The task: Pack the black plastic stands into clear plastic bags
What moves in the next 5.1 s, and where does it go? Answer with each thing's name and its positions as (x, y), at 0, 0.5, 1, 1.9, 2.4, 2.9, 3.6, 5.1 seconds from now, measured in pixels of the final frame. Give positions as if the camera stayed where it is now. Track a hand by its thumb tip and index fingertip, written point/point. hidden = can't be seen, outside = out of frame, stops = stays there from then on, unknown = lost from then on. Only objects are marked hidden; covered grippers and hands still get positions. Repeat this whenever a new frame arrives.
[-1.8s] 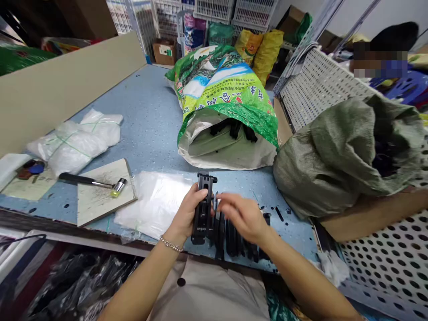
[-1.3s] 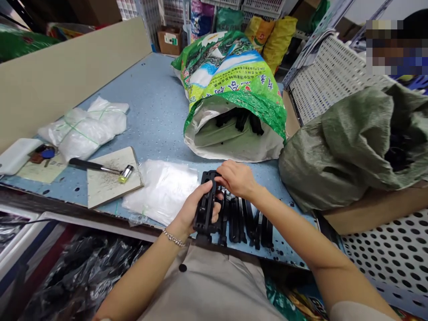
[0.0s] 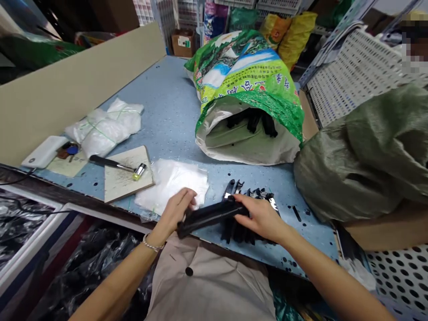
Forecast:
black plastic stand: (211, 216) (204, 195) (220, 176) (190, 197) (165, 199) hidden hidden hidden
black plastic stand: hidden hidden hidden (221, 197) (221, 197) (221, 194) (200, 177) (193, 177)
clear plastic bag: hidden hidden (181, 190) (175, 190) (165, 195) hidden hidden hidden
left hand: (200, 199)/(201, 204) (191, 189)/(187, 178) (189, 195)/(187, 198) (166, 188)/(174, 175) (168, 235)/(183, 213) (114, 243)/(113, 244) (179, 187)/(179, 189) (179, 190)/(181, 194)
right hand: (234, 217)/(227, 201) (221, 212)/(224, 186) (229, 195)/(225, 189) (203, 208)/(199, 216) (178, 235)/(175, 212) (234, 186)/(225, 184) (205, 190)/(199, 190) (195, 189)/(193, 188)

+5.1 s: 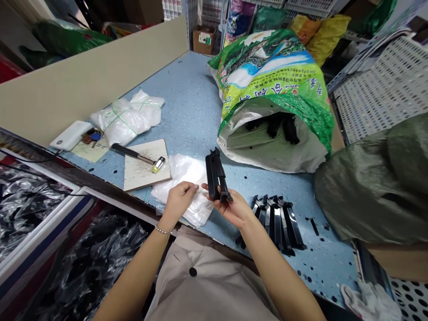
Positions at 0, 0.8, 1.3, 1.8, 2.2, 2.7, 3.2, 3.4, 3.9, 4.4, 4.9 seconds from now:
black plastic stand: (217, 177) (223, 181) (201, 194) hidden hidden hidden hidden hidden hidden hidden hidden
black plastic stand: (259, 217) (259, 217) (259, 217) (254, 226) (240, 217) (226, 180) (209, 182) (214, 181) (216, 184) (232, 183) (215, 189)
clear plastic bag: hidden hidden hidden (192, 188) (195, 186) (192, 186) (190, 187) (191, 187) (190, 188) (194, 188) (206, 184)
left hand: (198, 188)/(198, 192) (183, 188)/(192, 179) (203, 228)/(221, 207) (130, 220)/(131, 219) (212, 190)/(210, 193) (204, 186)/(200, 187) (199, 182)/(195, 187) (196, 183)/(189, 186) (201, 187)/(196, 188) (186, 190)/(196, 184) (203, 221)/(217, 199)
right hand: (216, 189)/(213, 188) (219, 197)/(216, 200) (205, 210)/(202, 211) (257, 220)/(253, 214) (251, 226)/(246, 210) (221, 191)/(215, 189) (211, 193)/(209, 192) (212, 190)/(211, 190) (213, 192)/(212, 192) (226, 194)/(221, 192) (210, 200)/(211, 202)

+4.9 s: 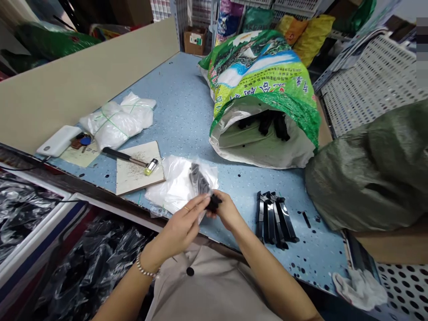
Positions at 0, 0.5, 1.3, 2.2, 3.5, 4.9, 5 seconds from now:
black plastic stand: (265, 218) (265, 218) (264, 218) (225, 179) (190, 188) hidden hidden
black plastic stand: (284, 220) (284, 220) (284, 220) (284, 220) (284, 220) (222, 182) (218, 177)
left hand: (197, 220)/(209, 198) (189, 226)/(194, 220) (108, 228)/(102, 233) (190, 180)/(185, 185) (183, 212)/(198, 188) (190, 181)/(187, 185) (195, 184)/(191, 185)
right hand: (204, 200)/(205, 201) (199, 202)/(203, 199) (268, 226)/(270, 219) (227, 191)/(224, 189) (198, 199)/(198, 195) (225, 189)/(221, 188) (221, 183)/(218, 182)

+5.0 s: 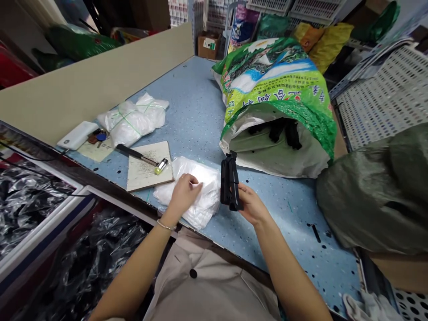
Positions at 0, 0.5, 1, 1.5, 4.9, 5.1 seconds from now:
black plastic stand: (231, 182) (232, 185) (209, 181) (218, 194) hidden hidden
left hand: (204, 186)/(199, 187) (198, 182)/(195, 187) (185, 184)/(182, 187) (182, 186)/(192, 172) unknown
right hand: (231, 188)/(227, 186) (233, 191)/(228, 190) (209, 187)/(207, 188) (215, 201)/(211, 200) unknown

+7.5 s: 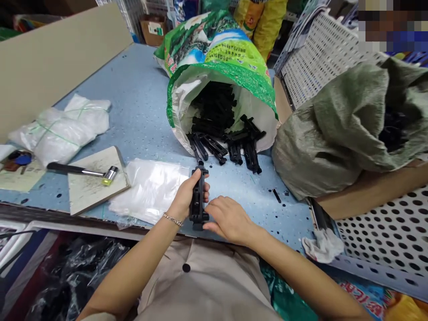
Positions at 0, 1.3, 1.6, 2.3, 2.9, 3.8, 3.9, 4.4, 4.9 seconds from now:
black plastic stand: (199, 196) (226, 173) stops
black plastic stand: hidden (208, 193) (211, 194) (218, 198) (215, 186) stops
black plastic stand: (251, 156) (251, 156) (251, 156) (249, 165) (203, 188) (181, 182) (195, 186) (187, 182) (188, 185)
left hand: (202, 170)/(209, 177) (212, 178)/(213, 176) unknown
right hand: (206, 221)/(207, 215) (222, 177)/(222, 177) (212, 195)/(214, 198) (250, 176)/(251, 165) (214, 188)/(215, 194) (198, 206)/(204, 216) (200, 198)/(203, 219) (200, 203)/(203, 220) (199, 198)/(204, 219)

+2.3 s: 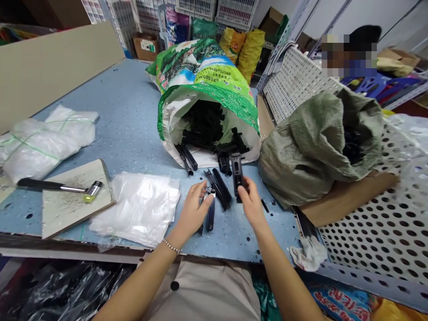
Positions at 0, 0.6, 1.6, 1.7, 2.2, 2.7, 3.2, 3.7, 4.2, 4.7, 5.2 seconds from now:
black plastic stand: (223, 185) (223, 185) (223, 185) (223, 185) (223, 185) (223, 185) (223, 185) (223, 185) (223, 185) (238, 203) (241, 210)
black plastic stand: (209, 210) (205, 199) stops
black plastic stand: (237, 177) (194, 202) (171, 197) (185, 201) (177, 197) (178, 199) (199, 244) stops
black plastic stand: (187, 158) (187, 158) (187, 158) (187, 158) (187, 158) (187, 158) (189, 160) (194, 193) (189, 202) (191, 224) (202, 211)
left hand: (210, 195)/(208, 182) (198, 187)/(202, 195) unknown
right hand: (239, 187)/(239, 177) (204, 201)/(205, 207) (188, 221)/(194, 231) (190, 213)/(193, 234) (190, 217)/(193, 235) (190, 212)/(194, 233) (195, 165)/(194, 166) (202, 173)/(205, 186) (191, 229)/(199, 227) (241, 213)/(237, 196) (223, 161)/(227, 157)

